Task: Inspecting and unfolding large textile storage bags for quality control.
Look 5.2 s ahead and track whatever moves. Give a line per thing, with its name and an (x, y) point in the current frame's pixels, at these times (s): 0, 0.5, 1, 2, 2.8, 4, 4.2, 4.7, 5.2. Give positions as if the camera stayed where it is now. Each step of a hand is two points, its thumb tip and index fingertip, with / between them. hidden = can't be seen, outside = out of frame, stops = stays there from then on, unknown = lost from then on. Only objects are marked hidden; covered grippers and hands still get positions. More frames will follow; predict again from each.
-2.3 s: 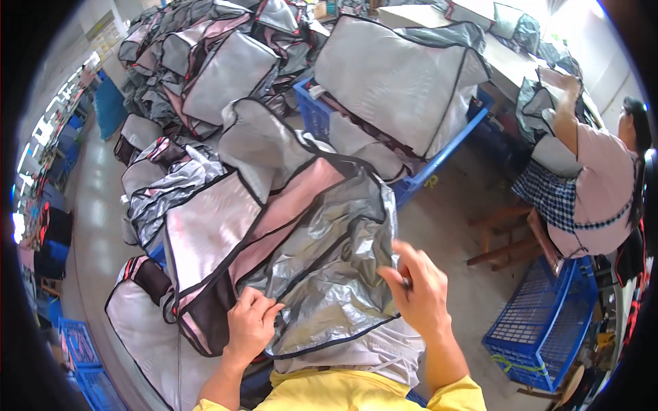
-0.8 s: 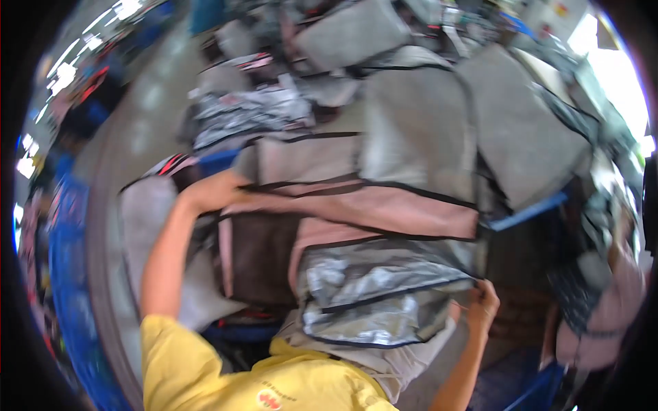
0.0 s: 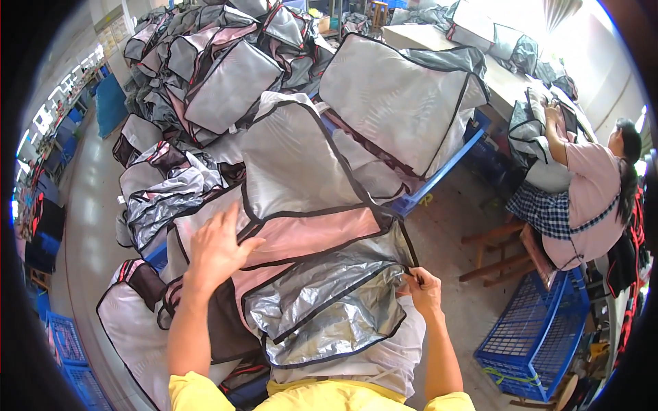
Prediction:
pink and grey storage bag with silver lining: (303, 236) (275, 243) (254, 260) (314, 239) (321, 254) (322, 248) (330, 259) (333, 266) (318, 257)
black thread snips with orange cord: (417, 279) (429, 272) (346, 157) (412, 279) (406, 324) (375, 320) (374, 319) (375, 323) (422, 323)
left hand: (258, 243)/(233, 204) (262, 253)/(255, 235) (294, 263)/(278, 242) (295, 287)/(287, 252) (367, 324)/(383, 318) (331, 251)/(318, 229) (362, 258)/(357, 230) (344, 264)/(340, 250) (342, 294)/(365, 277)
right hand: (405, 277)/(408, 275) (425, 270)/(420, 260) (325, 159)/(331, 137) (416, 257)/(413, 270) (413, 308)/(401, 312) (358, 309)/(360, 308) (359, 311)/(361, 309) (358, 318)/(363, 309) (410, 313)/(408, 313)

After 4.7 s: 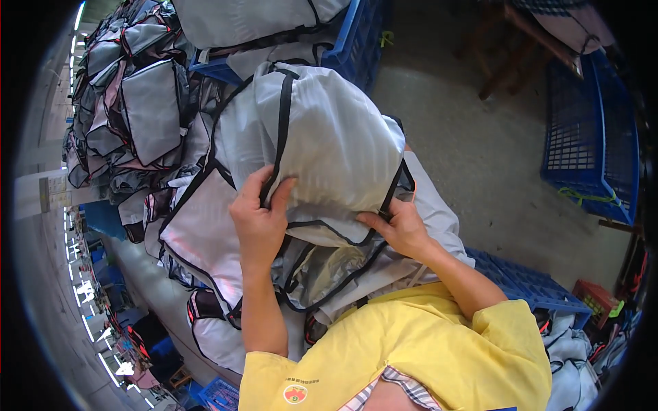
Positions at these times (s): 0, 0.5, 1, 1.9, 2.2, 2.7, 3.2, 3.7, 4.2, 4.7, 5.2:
pink and grey storage bag with silver lining: (288, 190) (265, 194) (256, 208) (250, 215) (247, 225) (256, 222) stops
black thread snips with orange cord: (388, 215) (443, 188) (361, 121) (397, 74) (270, 200) (307, 176) (294, 203) (279, 195) stops
left hand: (290, 183)/(276, 173) (320, 211)/(325, 178) (367, 218)/(373, 189) (229, 195)/(226, 200) (238, 197)/(244, 202) (252, 204)/(242, 189) (268, 203)/(259, 194) stops
right hand: (363, 221)/(365, 206) (420, 182)/(421, 182) (339, 131)/(352, 98) (358, 78)/(362, 60) (262, 203)/(253, 183) (288, 174)/(289, 170) (300, 214)/(285, 183) (290, 204)/(275, 185) (289, 204)/(273, 186) (290, 201)/(281, 185) (293, 198)/(282, 178)

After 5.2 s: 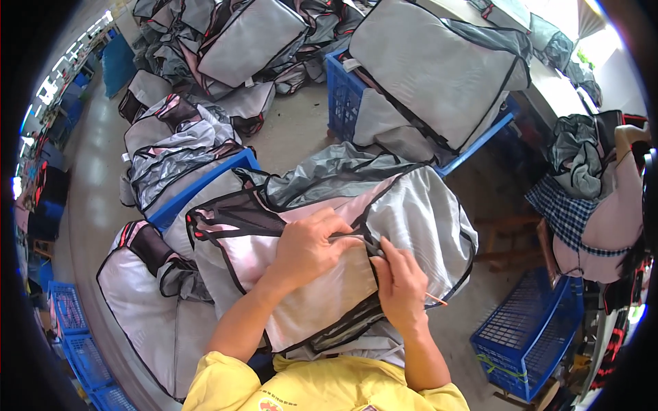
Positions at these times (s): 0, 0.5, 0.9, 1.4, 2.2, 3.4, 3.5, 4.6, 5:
pink and grey storage bag with silver lining: (334, 252) (326, 256) (307, 256) (324, 253) (277, 202) (257, 217) (254, 222) (252, 212) (249, 205)
black thread snips with orange cord: (374, 250) (376, 248) (428, 229) (489, 203) (411, 269) (446, 257) (445, 204) (383, 186) hidden
left hand: (357, 242)/(346, 231) (359, 243)/(351, 233) (369, 246)/(350, 232) (338, 216)/(301, 203) (287, 298)/(269, 309) (296, 293)/(280, 302) (297, 293)/(282, 302) (201, 165)/(203, 168) (232, 196)/(223, 182)
right hand: (379, 258)/(387, 240) (387, 259)/(387, 244) (494, 218)/(488, 215) (472, 190)/(469, 202) (400, 264)/(401, 261) (470, 220)/(444, 199) (449, 176)/(435, 170) (375, 183)/(379, 158) (356, 168)/(354, 160)

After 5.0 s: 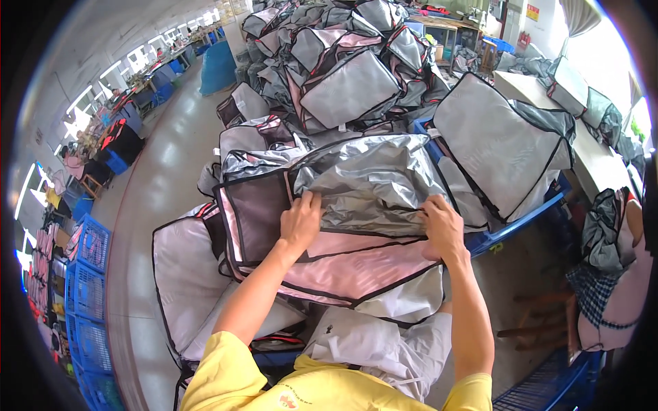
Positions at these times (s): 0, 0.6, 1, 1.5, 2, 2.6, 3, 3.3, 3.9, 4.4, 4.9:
pink and grey storage bag with silver lining: (334, 221) (355, 224) (340, 251) (353, 242) (358, 250) (348, 258) (346, 255) (346, 258) (364, 254) (375, 186) (490, 89)
black thread snips with orange cord: hidden hidden hidden hidden hidden hidden (460, 218) (458, 226) (443, 237) (454, 314) (455, 365)
left hand: (321, 211)/(318, 198) (286, 234)/(294, 226) (310, 297)/(310, 295) (386, 235)/(383, 212) (400, 269)/(420, 251) (412, 262)/(424, 244) (413, 261)/(429, 244) (411, 262)/(424, 245) (250, 285)/(235, 290) (253, 131)/(240, 121) unknown
right hand: (424, 214)/(424, 209) (460, 228)/(462, 221) (457, 280)/(454, 272) (448, 289)/(448, 283) (439, 300)/(440, 295) (472, 276)/(472, 270) (450, 214)/(465, 198) (447, 221)/(459, 204) (433, 236)/(458, 222) (476, 318)/(482, 315) (457, 362)/(458, 361)

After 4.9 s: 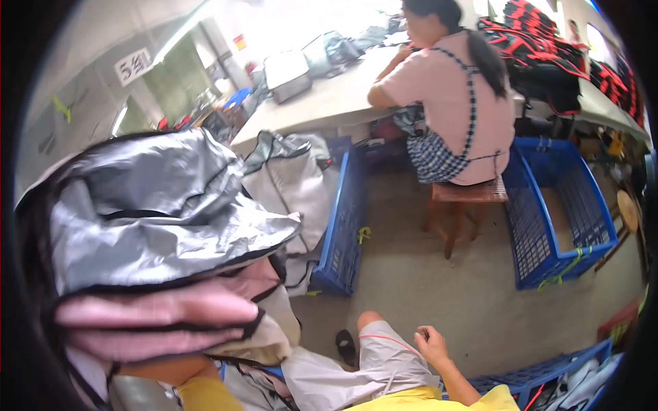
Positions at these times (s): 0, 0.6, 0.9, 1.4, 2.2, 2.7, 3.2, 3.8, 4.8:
pink and grey storage bag with silver lining: (164, 257) (190, 249) (191, 363) (148, 84) (300, 86) stops
pink and grey storage bag with silver lining: (195, 371) (195, 371) (195, 371) (195, 371) (195, 371) (195, 371) (204, 372) (152, 350) (263, 393)
black thread snips with orange cord: (424, 335) (380, 294) (373, 306) (364, 323) (357, 352) (300, 355) (290, 362) (313, 341) (309, 360)
left hand: (60, 219)/(46, 222) (83, 282)/(85, 281) (109, 330)/(111, 334) (108, 85)/(107, 88) (294, 368)/(298, 368) (224, 377)/(226, 378) (197, 391)/(196, 392) (84, 337)/(84, 345) outside
right hand: (419, 334)/(422, 330) (356, 304)/(372, 275) (326, 375)/(327, 376) (353, 326)/(353, 324) (349, 355)/(352, 351) (294, 359)/(298, 357) (283, 362)/(287, 361) (302, 341)/(305, 342) (297, 360)/(295, 360)

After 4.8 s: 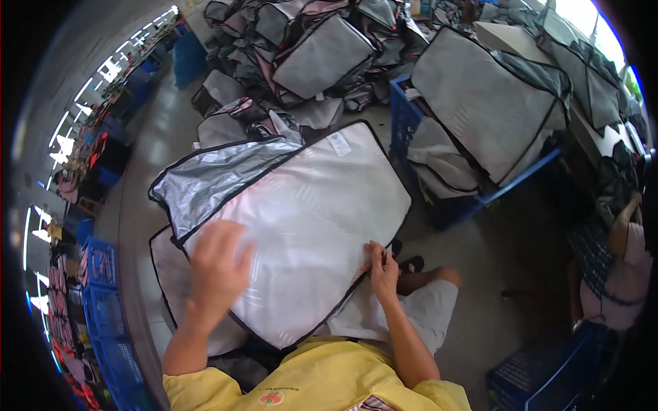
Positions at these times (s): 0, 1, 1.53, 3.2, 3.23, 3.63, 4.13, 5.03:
pink and grey storage bag with silver lining: (293, 226) (270, 164) (296, 183) (273, 221) (273, 223) (268, 223) (267, 224) (274, 218)
black thread snips with orange cord: (385, 258) (428, 286) (434, 277) (388, 244) (384, 243) (364, 247) (358, 270) (311, 234)
left hand: (250, 252)/(243, 237) (230, 94)/(237, 109) (123, 116)/(131, 136) (197, 276)/(204, 280) (197, 277)/(204, 280) (197, 272)/(202, 282) (288, 210)/(301, 198) (270, 219)/(286, 210)
right hand: (377, 248)/(371, 243) (428, 277)/(418, 275) (427, 261)/(413, 249) (373, 242)/(373, 239) (371, 235)/(372, 232) (349, 243)/(350, 241) (348, 267)/(351, 261) (306, 238)/(315, 228)

